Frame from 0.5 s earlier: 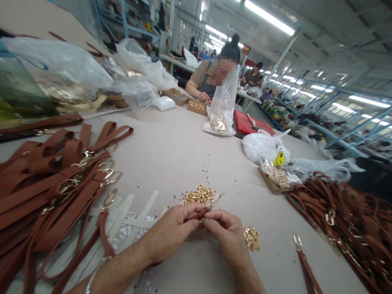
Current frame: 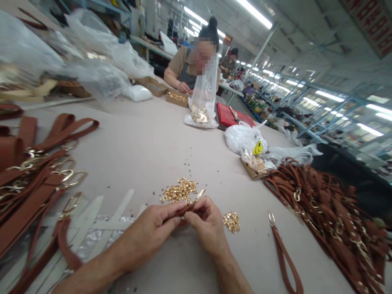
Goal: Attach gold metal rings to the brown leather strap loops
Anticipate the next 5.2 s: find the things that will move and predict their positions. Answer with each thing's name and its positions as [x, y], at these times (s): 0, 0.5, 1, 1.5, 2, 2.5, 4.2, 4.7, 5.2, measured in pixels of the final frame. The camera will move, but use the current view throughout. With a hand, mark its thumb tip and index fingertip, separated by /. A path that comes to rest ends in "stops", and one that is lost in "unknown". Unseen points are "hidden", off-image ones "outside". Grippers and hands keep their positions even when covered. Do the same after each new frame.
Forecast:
brown leather strap loop with gold clasp: [179, 215] [158, 236] [158, 243] [164, 228] [169, 217] [173, 216] hidden hidden hidden
left hand: [186, 219]/[199, 208] [182, 205]/[187, 209] [187, 219]/[188, 216] [184, 215]/[189, 215] [178, 214]/[185, 216] [178, 216]/[187, 214] unknown
right hand: [186, 215]/[196, 213] [221, 214]/[220, 209] [230, 224]/[220, 222] [221, 220]/[216, 218] [190, 217]/[185, 221] [191, 214]/[196, 213] unknown

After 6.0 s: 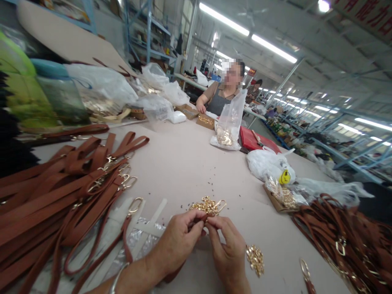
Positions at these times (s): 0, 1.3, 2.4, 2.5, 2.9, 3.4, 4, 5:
brown leather strap loop with gold clasp: [193, 229] [193, 236] [201, 226] [202, 227] [197, 230] [187, 256] [184, 256] [185, 264]
left hand: [207, 222]/[213, 220] [212, 231]/[213, 228] [208, 230]/[211, 233] [208, 229]/[211, 231] [210, 227]/[214, 227] [212, 225]/[217, 221] [211, 225]/[213, 220] [217, 244]/[217, 237]
right hand: [211, 227]/[206, 224] [210, 229]/[214, 224] unknown

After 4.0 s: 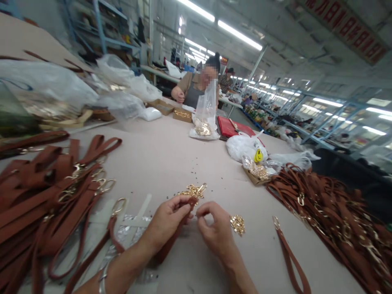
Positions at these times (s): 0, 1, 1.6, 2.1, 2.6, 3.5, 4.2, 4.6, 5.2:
brown leather strap loop with gold clasp: [171, 235] [173, 241] [183, 228] [193, 212] [175, 233] [195, 238] [142, 256] [166, 223] [168, 219]
left hand: [193, 205]/[195, 202] [199, 218]/[201, 214] [197, 219]/[198, 214] unknown
right hand: [201, 216]/[198, 219] [197, 218]/[197, 202] [193, 222]/[195, 204] [187, 215]/[191, 202] [194, 221]/[194, 203] outside unknown

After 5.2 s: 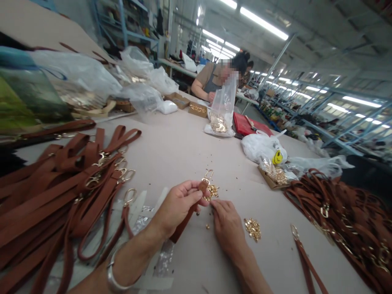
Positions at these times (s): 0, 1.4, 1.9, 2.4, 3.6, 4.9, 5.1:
brown leather strap loop with gold clasp: [186, 216] [223, 196] [216, 207] [194, 211] [210, 206] [311, 268] [328, 291]
brown leather strap loop with gold clasp: [119, 229] [119, 229] [119, 229] [119, 229] [119, 229] [108, 269] [116, 256]
left hand: [206, 191]/[207, 188] [213, 210]/[222, 204] [213, 210]/[222, 200] [207, 197]/[210, 191] [214, 212]/[221, 209] [154, 209]/[147, 204] [141, 214]/[133, 220]
right hand: [216, 209]/[208, 202] [216, 210]/[214, 211] [217, 210]/[223, 212] [211, 229]/[204, 230] [221, 214]/[221, 214] [293, 228]/[292, 219] [293, 230]/[292, 224]

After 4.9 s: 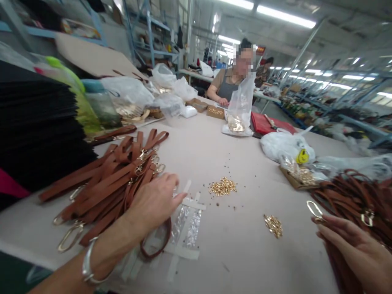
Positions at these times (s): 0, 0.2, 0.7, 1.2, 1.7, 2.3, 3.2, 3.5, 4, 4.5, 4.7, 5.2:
brown leather strap loop with gold clasp: [336, 257] [357, 282] [354, 260] stops
brown leather strap loop with gold clasp: [156, 229] [158, 225] [165, 210] [196, 192] [208, 199] [212, 192] [208, 210] [207, 211] [209, 202] [204, 213] stops
left hand: [185, 193]/[179, 189] [174, 197]/[168, 201] [187, 187]/[189, 188] [210, 175]/[212, 181] [226, 188]/[231, 185] [221, 193]/[228, 191] [227, 199]/[226, 193] [226, 204]/[227, 200] stops
right hand: [320, 227]/[320, 219] [321, 230]/[321, 225] [215, 203]/[207, 196] [219, 192]/[217, 194] [228, 191]/[228, 193] [224, 193]/[229, 192] [267, 212]/[264, 213] [245, 203]/[249, 203] [228, 200]/[228, 200] [228, 201]/[225, 196] [229, 200]/[224, 200] [231, 203]/[226, 203]

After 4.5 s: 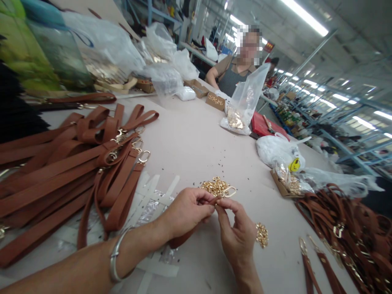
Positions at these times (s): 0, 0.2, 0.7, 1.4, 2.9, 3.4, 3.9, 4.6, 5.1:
brown leather strap loop with gold clasp: [191, 224] [190, 224] [190, 225] [190, 225] hidden [217, 247] [310, 284] [322, 289] [334, 293]
brown leather strap loop with gold clasp: hidden hidden hidden hidden hidden hidden hidden [32, 231] [19, 266]
right hand: [221, 209]/[219, 204] [222, 209]/[218, 209] [224, 212]/[219, 213] [220, 213]/[219, 208] unknown

